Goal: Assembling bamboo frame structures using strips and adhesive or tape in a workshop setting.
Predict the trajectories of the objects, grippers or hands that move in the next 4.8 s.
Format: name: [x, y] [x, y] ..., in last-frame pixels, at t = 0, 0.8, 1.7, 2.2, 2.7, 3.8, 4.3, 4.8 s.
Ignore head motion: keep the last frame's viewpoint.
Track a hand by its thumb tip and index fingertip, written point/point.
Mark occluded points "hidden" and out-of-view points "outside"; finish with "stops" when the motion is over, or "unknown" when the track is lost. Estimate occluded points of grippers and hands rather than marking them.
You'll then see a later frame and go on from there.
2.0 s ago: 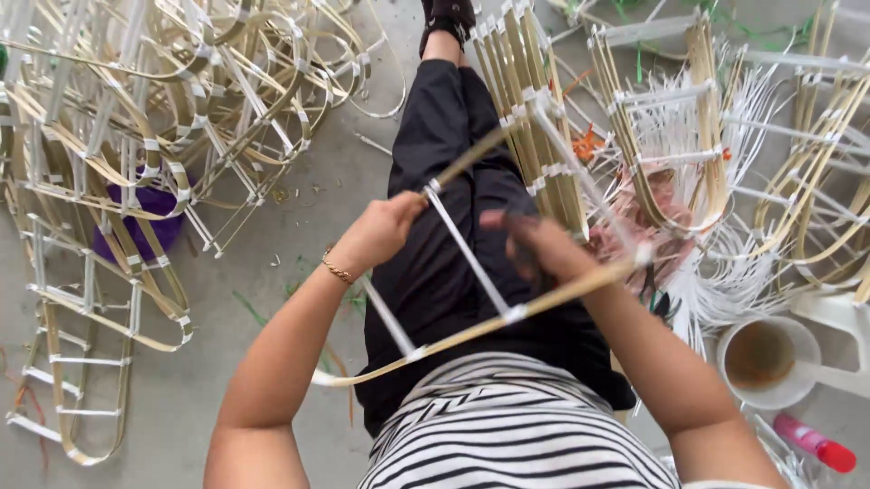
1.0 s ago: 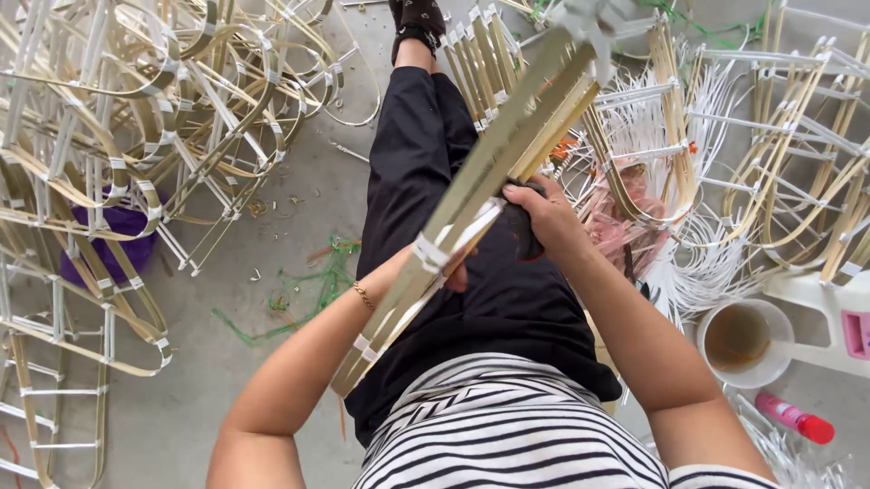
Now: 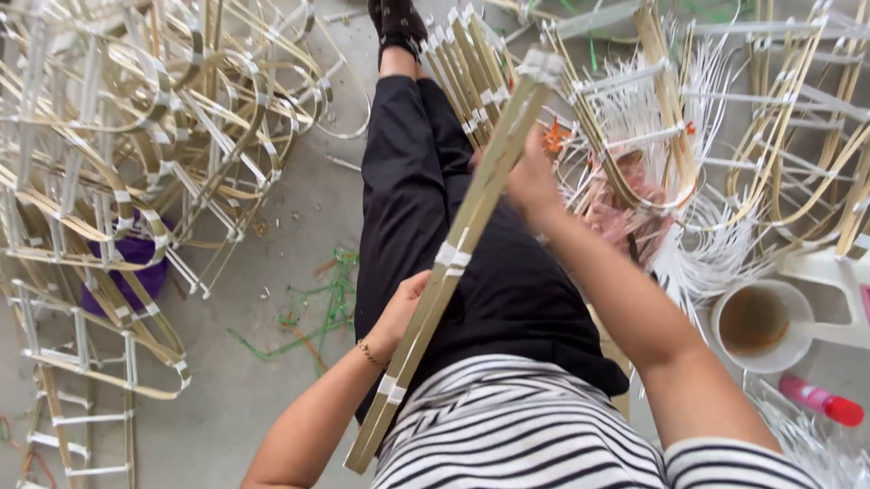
U-shaped bamboo frame with white rungs: [458, 255] [405, 198] [468, 163] [435, 129] [489, 144] [449, 267] [495, 157] hidden
dark gray cloth: hidden [473, 250] [491, 211] [596, 258] stops
left hand: [442, 286]/[448, 296] [429, 245]/[438, 261] [433, 295]/[450, 297] [409, 241]/[420, 234] [425, 283]/[415, 260] [338, 204]/[358, 183] [413, 258]/[408, 234] [278, 194]/[244, 172]
right hand: [490, 142]/[509, 132] [475, 204]/[450, 210] [459, 204]/[466, 184] [590, 234]/[611, 200] [617, 79]/[588, 76] [580, 235]/[545, 237] [657, 130]/[606, 118] [532, 169]/[534, 158]

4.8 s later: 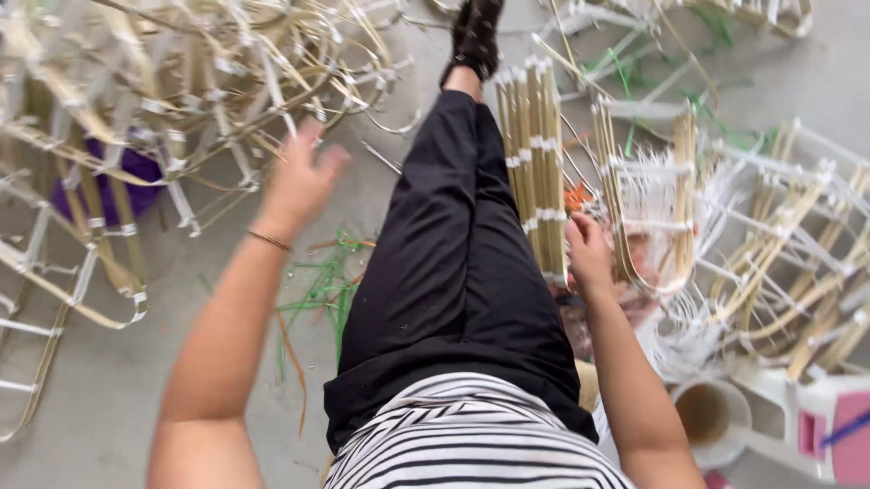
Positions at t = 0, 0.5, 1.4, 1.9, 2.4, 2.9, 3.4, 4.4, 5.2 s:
U-shaped bamboo frame with white rungs: [548, 170] [601, 134] [493, 216] [550, 212] [666, 244] [643, 111] [490, 148] [507, 155] [687, 284]
left hand: [344, 154]/[316, 120] [444, 257]/[439, 227] [468, 209]/[477, 186] [481, 229]/[483, 204] [522, 322]/[528, 296] [466, 254]/[473, 226] [440, 206]/[447, 200] [421, 204]/[428, 191] [441, 291]/[446, 269]
right hand: [571, 224]/[573, 215] [625, 216]/[618, 224] [528, 312]/[532, 293] [598, 282]/[604, 261] [605, 254]/[633, 213] [562, 268]/[559, 258] [478, 342]/[509, 291] [571, 286]/[576, 237] [691, 273]/[680, 228]

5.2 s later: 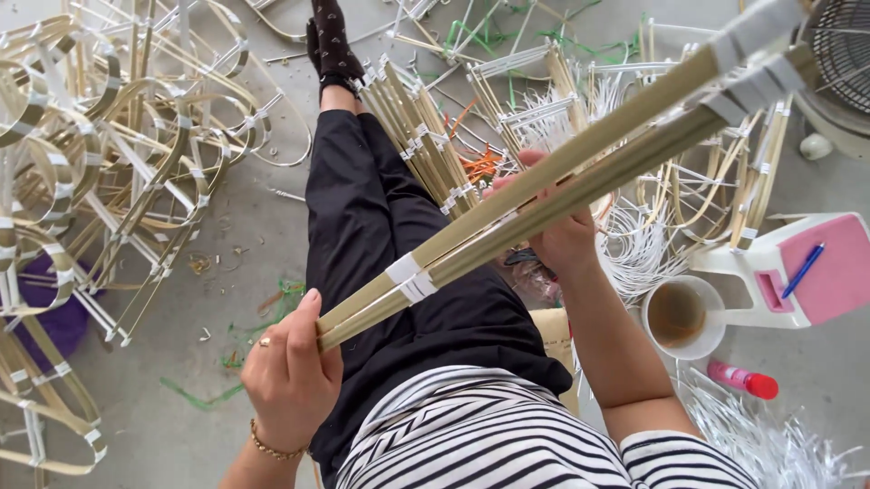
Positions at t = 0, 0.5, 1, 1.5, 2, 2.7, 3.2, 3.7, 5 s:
U-shaped bamboo frame with white rungs: [544, 204] [495, 222] [494, 222] [419, 199] [445, 187] [366, 186] [433, 236] [444, 242] [381, 162]
dark gray cloth: [523, 258] [543, 259] [553, 260] [530, 251] [463, 223] [457, 203] [473, 168] [444, 194] [526, 264]
left hand: [322, 316]/[311, 296] [360, 287]/[374, 262] [411, 286]/[427, 289] [399, 278]/[418, 288] [412, 299]/[420, 287] [355, 289]/[375, 296] [393, 323]/[403, 317] [387, 316]/[397, 319] [302, 252]/[303, 236]
right hand: [548, 192]/[526, 155] [526, 168]/[499, 159] [549, 231]/[550, 226] [535, 238]/[524, 230] [415, 208]/[429, 209] [458, 202]/[451, 180] [443, 136]/[459, 136] [425, 186]/[461, 161] [545, 151]/[497, 113]

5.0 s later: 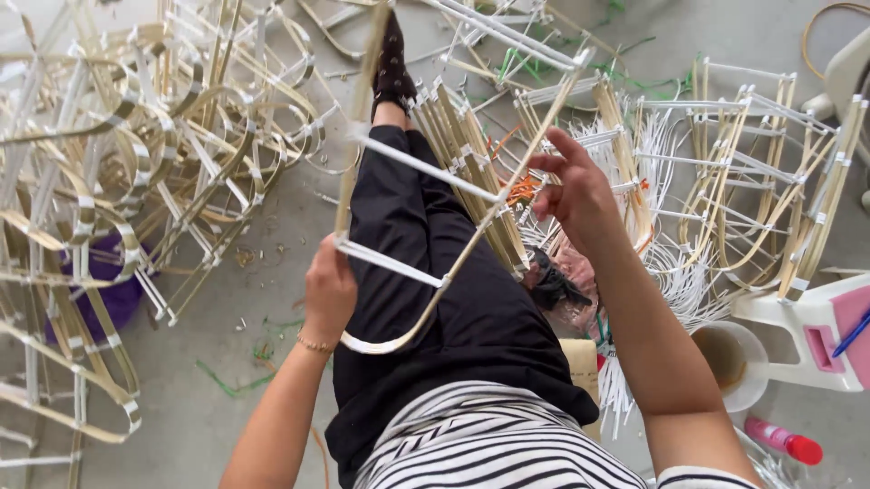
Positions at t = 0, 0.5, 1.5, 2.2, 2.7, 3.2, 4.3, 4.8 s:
U-shaped bamboo frame with white rungs: [428, 168] [429, 208] [395, 184] hidden hidden hidden hidden hidden
U-shaped bamboo frame with white rungs: hidden hidden hidden [485, 157] [468, 67] [420, 214] [436, 168] [412, 246]
left hand: [345, 247]/[347, 232] [323, 289]/[316, 264] [322, 232]/[337, 224] [360, 273]/[361, 267] [424, 256]/[400, 217] [382, 238]/[386, 226] [390, 266]/[379, 231] [348, 218]/[350, 196]
right hand: [595, 175]/[550, 133] [550, 174]/[537, 161] [591, 159]/[572, 126] [518, 217]/[522, 214] [557, 200]/[536, 235] [461, 273]/[471, 259] [509, 191]/[511, 147] [474, 304]/[493, 232]

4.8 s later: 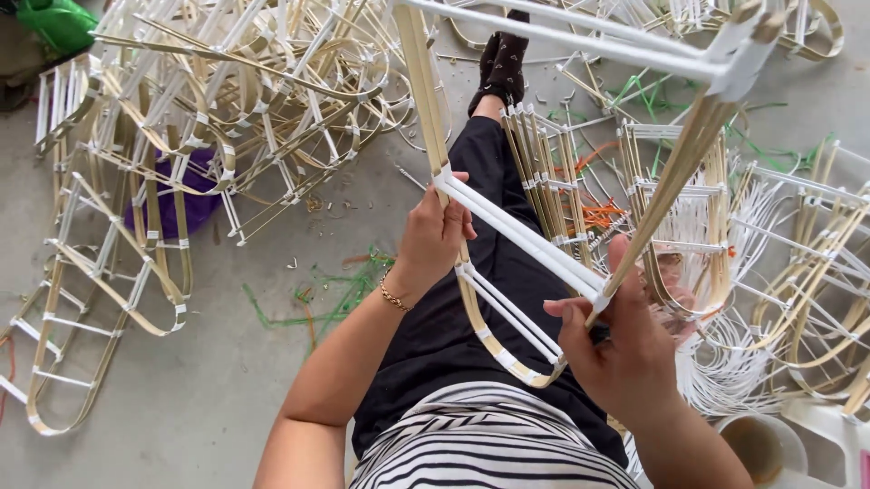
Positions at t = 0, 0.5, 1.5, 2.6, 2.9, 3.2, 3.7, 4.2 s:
U-shaped bamboo frame with white rungs: [521, 238] [563, 223] [530, 234] [439, 177] hidden hidden hidden hidden
U-shaped bamboo frame with white rungs: hidden hidden hidden [558, 189] [564, 202] [590, 170] [516, 215] [519, 219]
left hand: [459, 195]/[465, 175] [495, 255]/[487, 202] [449, 179]/[456, 152] [402, 240]/[409, 224] [279, 121]/[228, 89] [444, 239]/[434, 222] [494, 215]/[503, 203] [487, 232]/[492, 221]
right hand: [572, 308]/[623, 245] [622, 240]/[629, 194] [592, 278]/[614, 222] [607, 224]/[602, 200] [562, 280]/[566, 278] [631, 240]/[624, 252] [588, 291]/[584, 289] [580, 284]/[572, 286]

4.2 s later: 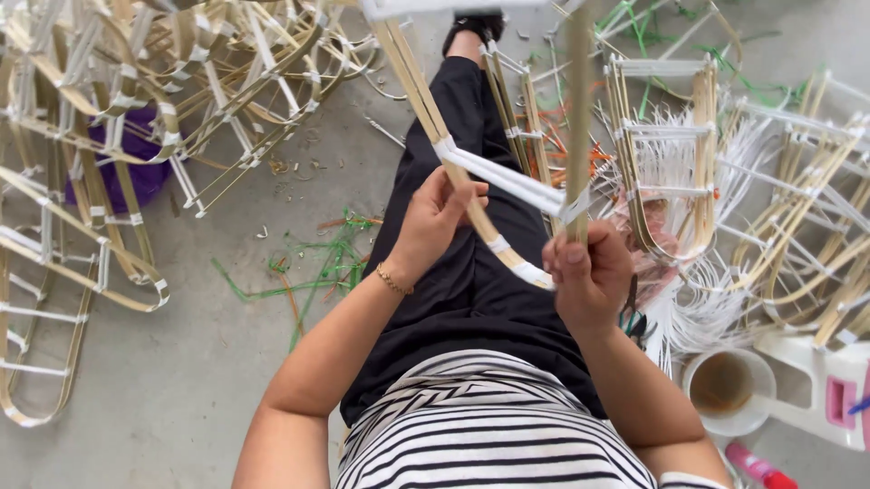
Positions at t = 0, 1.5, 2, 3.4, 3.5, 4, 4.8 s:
U-shaped bamboo frame with white rungs: [506, 174] [574, 169] [556, 124] [564, 139] [553, 121] [588, 118] [530, 105]
dark gray cloth: hidden [531, 197] [513, 230] [512, 195] [512, 201] [522, 191] [534, 200]
left hand: [472, 190]/[477, 176] [490, 244]/[501, 226] [487, 248]/[497, 224] [467, 253]/[481, 233] [468, 252]/[481, 230] [464, 247]/[477, 241] [470, 240]/[480, 242]
right hand: [572, 248]/[564, 249] [507, 188]/[539, 167] [494, 191]/[525, 161] [491, 174]/[514, 154] [490, 177]/[509, 165] [497, 177]/[499, 182] [544, 189]/[528, 163]

